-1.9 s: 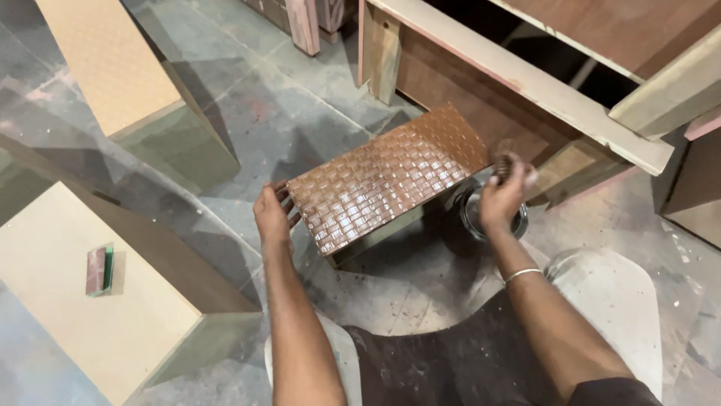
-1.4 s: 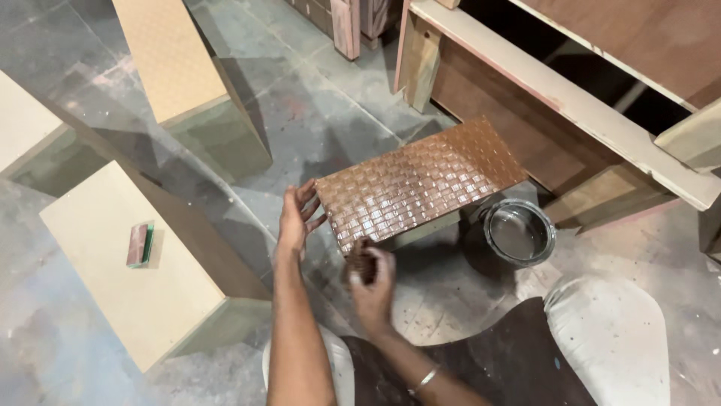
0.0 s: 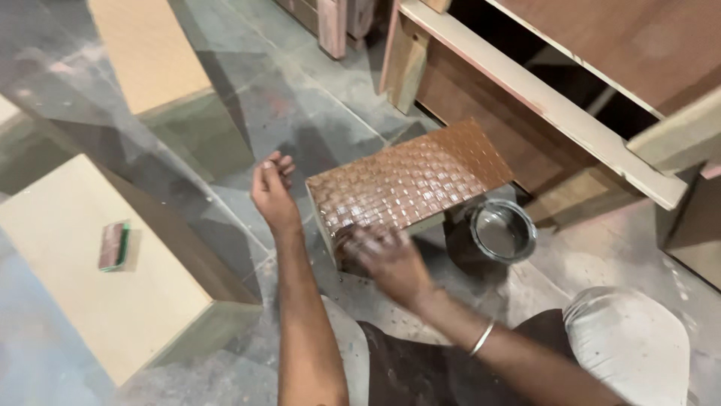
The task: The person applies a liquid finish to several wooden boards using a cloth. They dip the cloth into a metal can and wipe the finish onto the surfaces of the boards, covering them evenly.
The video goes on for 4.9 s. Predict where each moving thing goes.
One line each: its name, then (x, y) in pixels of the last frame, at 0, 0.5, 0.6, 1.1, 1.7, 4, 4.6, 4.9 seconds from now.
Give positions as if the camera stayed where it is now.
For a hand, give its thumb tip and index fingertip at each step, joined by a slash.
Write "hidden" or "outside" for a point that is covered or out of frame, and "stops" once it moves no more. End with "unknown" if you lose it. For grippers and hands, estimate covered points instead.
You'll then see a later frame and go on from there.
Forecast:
brown stain-soaked cloth: (355, 241) (553, 171) (560, 176) (507, 233) (502, 237) hidden (542, 245) (493, 224)
drawer with glossy brown woven front: (408, 183) (408, 183) (408, 183) (405, 178) (406, 133) (463, 119) stops
long drawer with tan textured front: (146, 47) (146, 47) (146, 47) (146, 47) (146, 47) (197, 59) (269, 185) (279, 206)
left hand: (269, 161)/(280, 152) (464, 250)/(475, 250) (430, 233)/(439, 227) (377, 203)/(391, 187) (356, 138)/(368, 126) (238, 144)/(187, 163) (307, 285)/(257, 310) (317, 329)/(270, 344)
right hand: (382, 258)/(356, 238) (558, 166)/(553, 159) (577, 172)/(565, 167) (524, 229)/(513, 225) (514, 239)/(506, 231) unknown

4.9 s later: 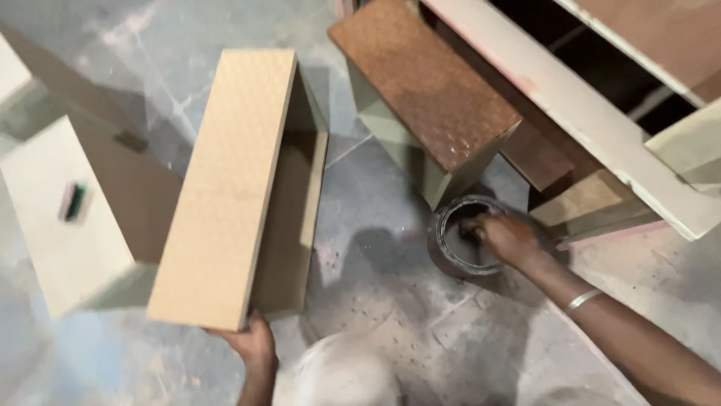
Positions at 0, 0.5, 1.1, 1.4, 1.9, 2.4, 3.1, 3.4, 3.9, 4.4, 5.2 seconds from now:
brown stain-soaked cloth: (471, 230) (469, 234) (510, 237) (532, 244) (512, 286) (418, 245) (420, 246) (439, 235) (433, 230) (344, 346) (355, 334)
long drawer with tan textured front: (225, 186) (234, 233) (257, 315) (277, 308) (302, 290) (300, 278) (301, 290) (299, 291) (298, 288) (299, 286) (305, 294)
left hand: (255, 310)/(199, 317) (228, 376)/(199, 369) outside outside outside (225, 332)/(198, 306) (263, 295)/(236, 275) (264, 296)/(240, 278) (264, 295)/(243, 279) (242, 302)/(237, 286) (172, 369)/(182, 347)
right hand: (481, 232)/(475, 227) (478, 234)/(473, 226) (512, 222)/(495, 220) (533, 229)/(526, 227) (519, 275)/(498, 261) (420, 248)/(420, 230) (413, 245)/(423, 233) (432, 234)/(442, 221) (427, 230)/(442, 215) (344, 346)/(348, 327) (351, 330)/(358, 315)

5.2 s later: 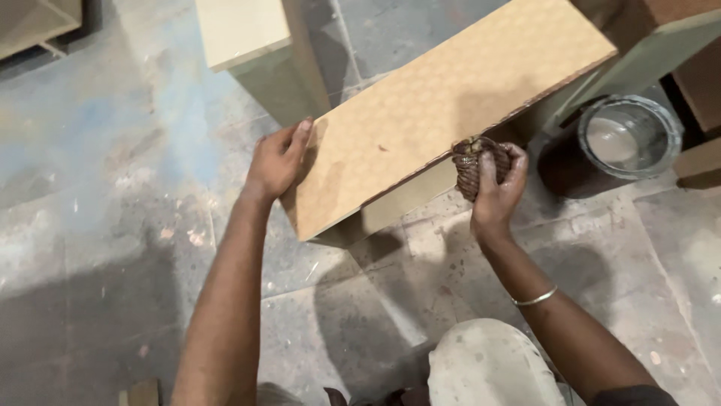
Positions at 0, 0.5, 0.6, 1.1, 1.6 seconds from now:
brown stain-soaked cloth: (477, 166) (365, 233) (380, 221) (345, 246) (388, 221)
right hand: (475, 159)/(487, 149) (360, 233)/(369, 217) (377, 223)/(385, 209) (341, 241)/(348, 229) (383, 209)/(392, 199)

